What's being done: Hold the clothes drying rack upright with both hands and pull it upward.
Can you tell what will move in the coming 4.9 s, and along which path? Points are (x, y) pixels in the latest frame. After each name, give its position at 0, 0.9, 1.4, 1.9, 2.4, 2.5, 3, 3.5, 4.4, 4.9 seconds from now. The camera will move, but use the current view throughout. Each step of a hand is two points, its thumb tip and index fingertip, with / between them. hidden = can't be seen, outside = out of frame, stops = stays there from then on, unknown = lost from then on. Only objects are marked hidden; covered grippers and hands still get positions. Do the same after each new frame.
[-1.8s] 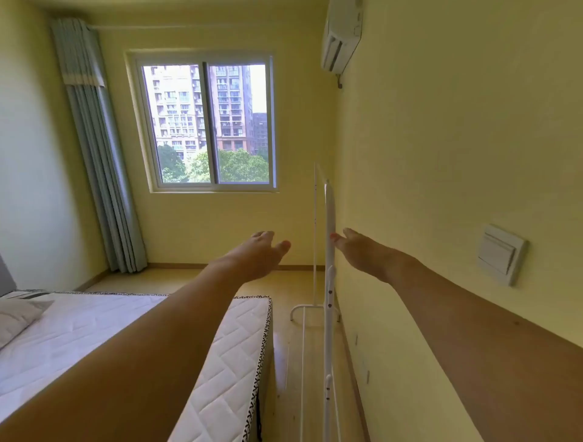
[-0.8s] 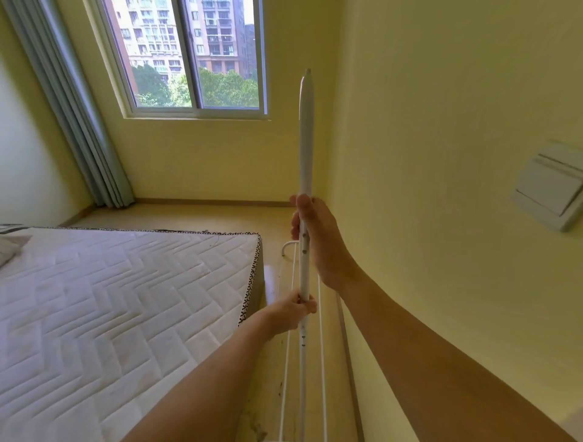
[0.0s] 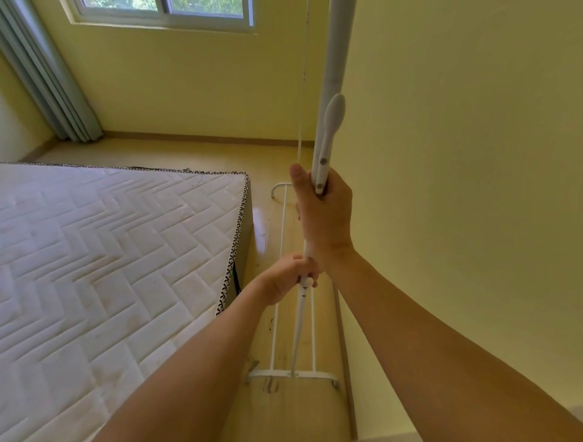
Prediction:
white metal clothes drying rack: (309, 251) (325, 233) (319, 264) (322, 245) (314, 210) (312, 203) (319, 169) (330, 142) (322, 132) (321, 120)
left hand: (319, 273)/(322, 277) (338, 257)/(331, 263) (331, 304)/(322, 305) (322, 282)/(318, 284) (315, 250)/(311, 251) (318, 246)/(311, 250) (321, 213)/(314, 206) (332, 167)/(334, 172) (314, 167)/(318, 166) (312, 153)/(316, 152)
right hand: (294, 169)/(306, 196) (319, 178)/(309, 168) (318, 163)/(324, 175) (325, 127)/(329, 173) (310, 101)/(318, 144) (306, 99)/(314, 140) (314, 87)/(319, 114) (328, 73)/(331, 99) (326, 25)/(325, 56) (326, 25)/(324, 54)

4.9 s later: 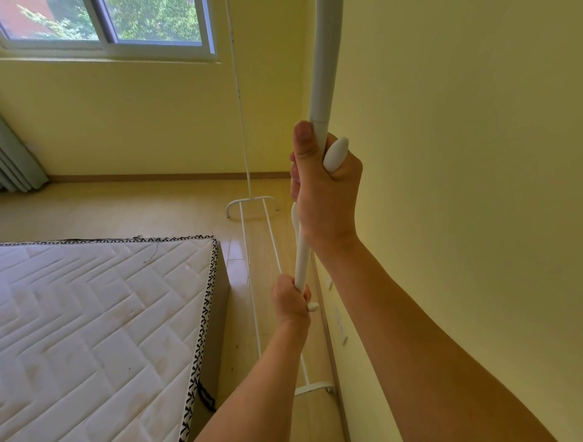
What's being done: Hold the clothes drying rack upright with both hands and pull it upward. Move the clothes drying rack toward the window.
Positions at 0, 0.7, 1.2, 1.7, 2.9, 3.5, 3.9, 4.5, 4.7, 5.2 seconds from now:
white metal clothes drying rack: (302, 260) (287, 198) (282, 173) (302, 151) (275, 118) (257, 99) (259, 88) (279, 87) (283, 87) (281, 77)
left hand: (291, 283)/(297, 289) (280, 231)/(284, 231) (276, 205)/(282, 205) (292, 185)/(299, 186) (269, 150)/(278, 155) (251, 132)/(261, 134) (262, 120)/(266, 123) (285, 111)/(283, 121) (287, 114)/(285, 117) (286, 108)/(282, 109)
right hand: (298, 127)/(298, 170) (276, 81)/(277, 120) (272, 71)/(273, 102) (299, 61)/(298, 79) (266, 43)/(268, 57) (245, 34)/(248, 47) (250, 32)/(252, 45) (273, 28)/(275, 46) (278, 30)/(279, 48) (276, 21)/(279, 41)

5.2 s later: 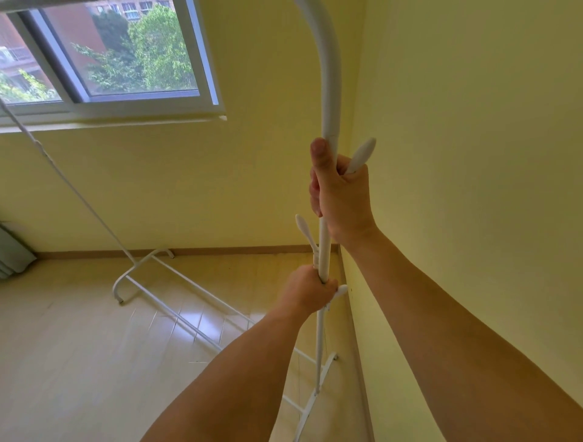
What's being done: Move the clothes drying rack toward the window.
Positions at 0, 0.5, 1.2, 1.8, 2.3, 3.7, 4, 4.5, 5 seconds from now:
white metal clothes drying rack: (324, 253) (315, 195) (305, 152) (295, 129) (283, 117) (215, 118) (208, 117) (196, 115) (180, 120)
left hand: (335, 284)/(325, 294) (321, 231)/(315, 238) (312, 186)/(306, 192) (302, 162)/(300, 167) (290, 147)/(288, 156) (222, 146)/(222, 147) (215, 143)/(217, 145) (200, 142)/(203, 143) (185, 145)/(184, 154)
right hand: (314, 140)/(323, 184) (304, 96)/(311, 136) (295, 69)/(300, 102) (285, 55)/(291, 85) (271, 50)/(277, 76) (191, 63)/(197, 82) (187, 61)/(189, 86) (172, 59)/(175, 83) (147, 66)/(159, 74)

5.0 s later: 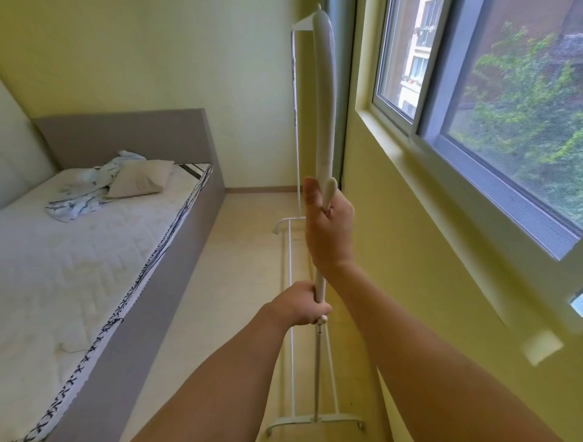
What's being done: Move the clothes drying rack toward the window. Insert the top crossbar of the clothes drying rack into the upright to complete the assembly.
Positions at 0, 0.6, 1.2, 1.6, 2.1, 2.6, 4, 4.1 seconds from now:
white metal clothes drying rack: (320, 283) (305, 234) (287, 202) (285, 189) (292, 174) (292, 165) (293, 148) (294, 147)
left hand: (327, 304)/(318, 309) (318, 261)/(306, 261) (298, 229)/(289, 226) (295, 216)/(286, 213) (296, 200)/(291, 199) (293, 191)/(291, 191) (298, 171)/(294, 174) (299, 170)/(295, 174)
right hand: (308, 175)/(305, 205) (295, 145)/(303, 170) (277, 123)/(282, 144) (275, 114)/(280, 134) (283, 105)/(288, 121) (282, 99)/(287, 115) (286, 90)/(291, 103) (287, 88)/(292, 103)

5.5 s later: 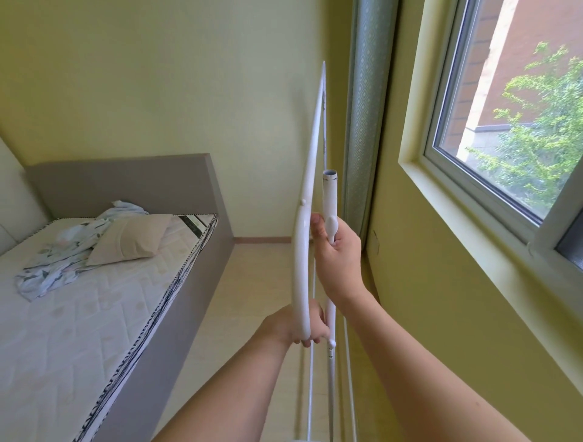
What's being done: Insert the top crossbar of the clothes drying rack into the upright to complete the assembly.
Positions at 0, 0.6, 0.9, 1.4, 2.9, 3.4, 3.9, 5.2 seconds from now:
white metal clothes drying rack: (331, 310) (331, 338) (334, 347) (300, 323) (260, 291) (253, 288) (254, 277) (282, 260)
left hand: (322, 336)/(321, 340) (304, 311)/(303, 323) (282, 275)/(286, 290) (289, 219)/(289, 249) (326, 131)/(318, 161) (318, 139)/(303, 163) (334, 107)/(279, 114) (361, 126)/(308, 133)
right hand: (313, 211)/(306, 233) (309, 233)/(315, 263) (316, 246)/(321, 270) (326, 252)/(322, 273) (314, 244)/(306, 267) (312, 243)/(297, 268) (319, 236)/(302, 261) (329, 222)/(327, 251)

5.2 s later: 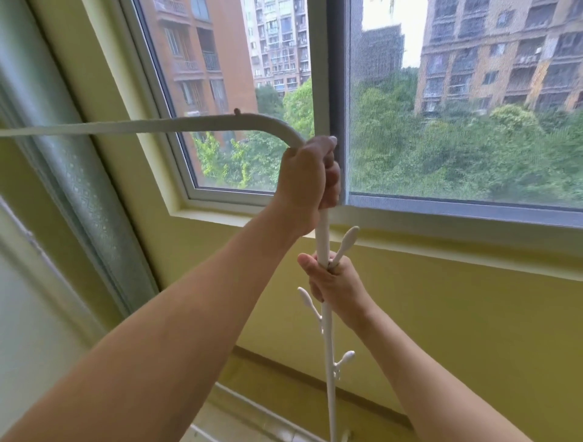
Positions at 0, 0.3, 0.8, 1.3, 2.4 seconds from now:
white metal clothes drying rack: (327, 314) (334, 314) (346, 318) (357, 320) (357, 304)
left hand: (332, 149)/(317, 167) (339, 150)/(324, 166) (339, 175)/(341, 189) (338, 183)/(343, 196) (321, 189)/(321, 199)
right hand: (301, 256)/(320, 280) (302, 258)/(318, 277) (302, 265)/(314, 285) (317, 281)/(319, 286) (317, 281)/(324, 286)

